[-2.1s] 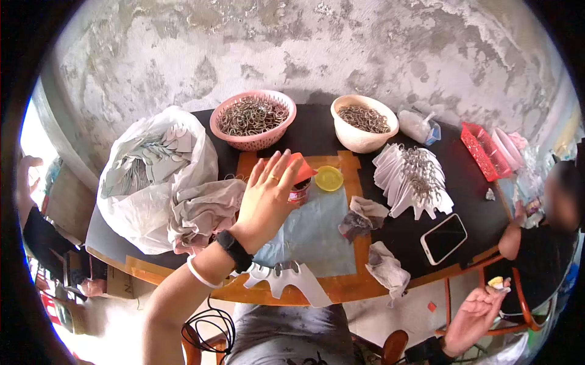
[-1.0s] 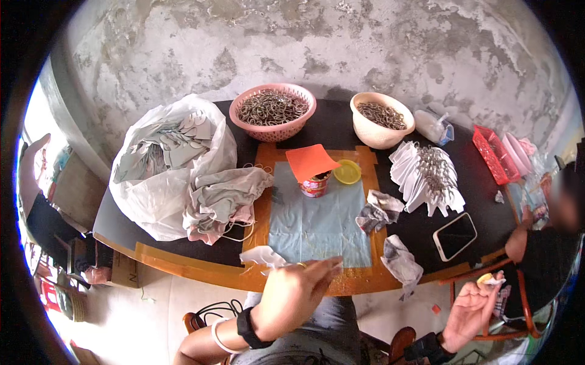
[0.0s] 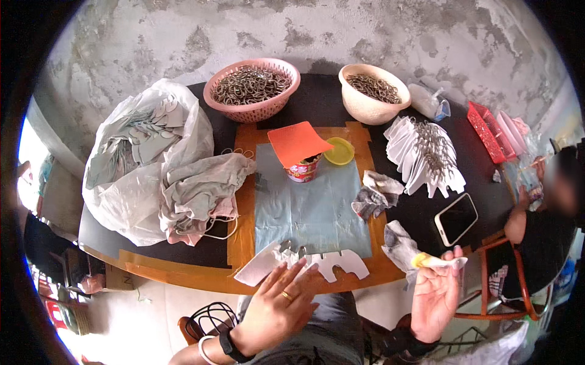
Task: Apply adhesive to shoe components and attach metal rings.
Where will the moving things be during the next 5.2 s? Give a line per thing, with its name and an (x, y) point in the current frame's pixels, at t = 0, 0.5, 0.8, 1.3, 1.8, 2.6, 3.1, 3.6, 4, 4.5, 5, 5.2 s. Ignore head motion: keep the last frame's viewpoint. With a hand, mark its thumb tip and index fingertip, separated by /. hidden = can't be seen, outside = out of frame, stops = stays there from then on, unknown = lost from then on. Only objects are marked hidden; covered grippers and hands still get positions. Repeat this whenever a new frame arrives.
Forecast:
white glue spatula: (439, 262) (360, 258) (347, 259) (347, 261) (350, 264) (334, 290) (332, 283) (332, 280) (370, 275) (347, 279) (386, 271) (394, 269)
left hand: (312, 309)/(319, 283) (316, 318)/(317, 281) (319, 316)/(325, 284) (319, 309)/(326, 285) (319, 309)/(327, 285) (313, 309)/(321, 289) (313, 310)/(321, 289) (313, 308)/(319, 288) (313, 308)/(321, 288) (315, 314)/(328, 291) (314, 314)/(330, 290) (315, 324)/(323, 302)
right hand: (456, 271)/(456, 248) (379, 254)/(378, 249) (361, 249)/(359, 250) (357, 256)/(357, 252) (361, 269)/(362, 259) (332, 307)/(331, 288) (332, 301)/(331, 287) (335, 297)/(333, 284) (387, 274)/(383, 273) (353, 283)/(354, 272) (405, 271)/(401, 270) (411, 270)/(407, 267)

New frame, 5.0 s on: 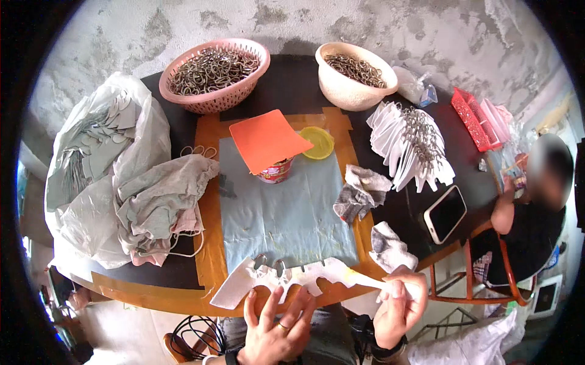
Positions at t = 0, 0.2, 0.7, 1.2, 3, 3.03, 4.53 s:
white glue spatula: (375, 283) (385, 283) (392, 229) (325, 162) (279, 148) (276, 148) (365, 146)
orange cover sheet: (267, 140) (267, 140) (267, 140) (277, 124) (267, 131) (266, 130) (278, 130)
left hand: (298, 325)/(313, 301) (301, 338)/(307, 318) (262, 202)/(248, 164) (286, 131)/(269, 134) (252, 127)/(252, 132) (252, 126)/(251, 131) (280, 151)/(271, 143)
right hand: (396, 283)/(391, 281) (404, 284)/(399, 280) (434, 235)/(409, 221) (336, 169)/(335, 161) (287, 136)/(293, 138) (286, 137)/(292, 139) (391, 149)/(381, 145)

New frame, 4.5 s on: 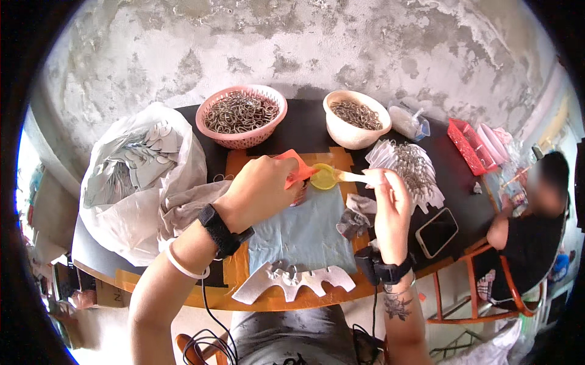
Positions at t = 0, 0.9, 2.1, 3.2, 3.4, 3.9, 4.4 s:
white glue spatula: (358, 178) (343, 280) (334, 291) (342, 283) (343, 283) (334, 293) (334, 295)
left hand: (295, 182)/(289, 176) (295, 333)/(305, 310) (311, 330)/(319, 312) (311, 332)/(322, 314) (315, 330)/(325, 305) stops
right hand: (377, 179)/(371, 176) (344, 287)/(345, 280) (339, 301)/(339, 293) (347, 291)/(349, 284) (350, 290)/(350, 283) (337, 305)/(333, 292) (335, 307)/(334, 293)

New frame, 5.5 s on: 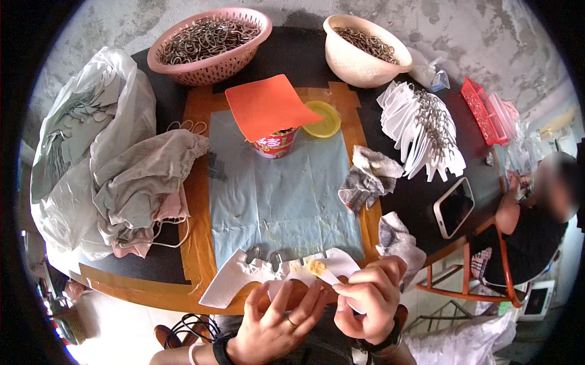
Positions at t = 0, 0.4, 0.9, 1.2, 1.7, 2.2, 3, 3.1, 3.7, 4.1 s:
white glue spatula: (335, 284) (328, 286) (339, 286) (333, 285) (321, 291) (317, 282) (324, 289) (340, 288) (351, 279) (322, 291)
right hand: (329, 308)/(330, 294) (330, 305)/(332, 292) (343, 302)/(343, 292) (335, 303)/(334, 291) (324, 306)/(324, 294) (321, 303)/(322, 292) (332, 306)/(332, 294) (338, 304)/(340, 292) (351, 296)/(352, 287) (339, 303)/(336, 297)

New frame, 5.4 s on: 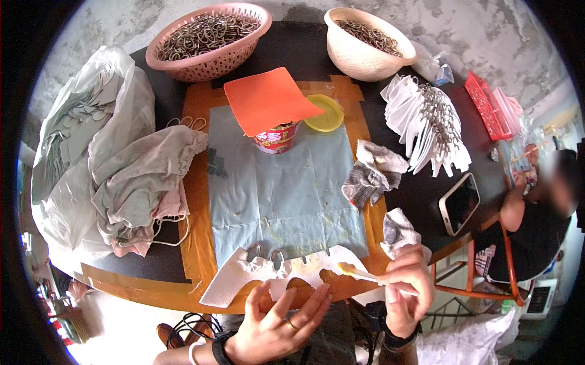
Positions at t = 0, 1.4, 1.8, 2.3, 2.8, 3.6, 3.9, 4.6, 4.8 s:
white notched shoe piece with metal rings: (281, 270) (281, 270) (281, 270) (281, 270) (281, 270) (281, 270) (281, 270) (287, 277) (287, 282)
white glue spatula: (375, 278) (383, 276) (345, 284) (325, 285) (315, 277) (355, 278) (381, 232) (344, 253) (346, 256)
left hand: (304, 325)/(321, 303) (306, 327)/(324, 305) (306, 327)/(325, 305) (304, 328)/(321, 308) (304, 330)/(313, 314) (304, 327)/(322, 307) (301, 329)/(319, 307) (276, 286)/(259, 237) (284, 291)/(264, 256)
right hand: (377, 286)/(378, 278) (392, 281)/(392, 273) (352, 297)/(353, 287) (337, 298)/(331, 290) (326, 295)/(323, 285) (351, 287)/(348, 277) (370, 258)/(382, 234) (346, 270)/(348, 257) (344, 273)/(349, 261)

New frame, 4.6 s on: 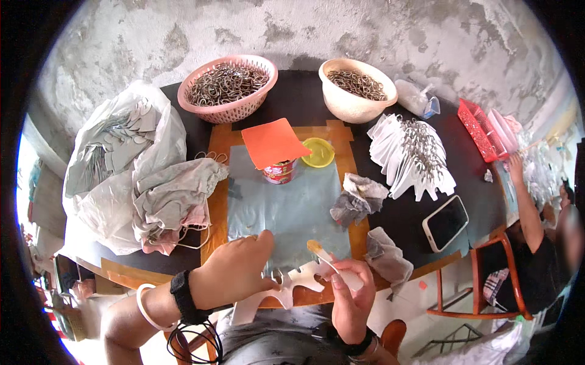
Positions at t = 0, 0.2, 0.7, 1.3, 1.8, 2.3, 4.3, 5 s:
white notched shoe piece with metal rings: (287, 283) (287, 288) (275, 284) (272, 303) stops
white glue spatula: (333, 262) (335, 264) (362, 317) (300, 324) (311, 334) (321, 330) (331, 331) (302, 329)
left hand: (277, 290)/(266, 249) (284, 295)/(270, 265) (270, 296)/(265, 285) (261, 320)/(268, 304) stops
right hand: (334, 276)/(336, 266) (332, 278)/(336, 268) (370, 329)/(376, 318) (304, 331)/(307, 326) (310, 334)/(315, 332) (320, 341)/(322, 335) (326, 328)/(320, 325) (293, 330)/(301, 321)

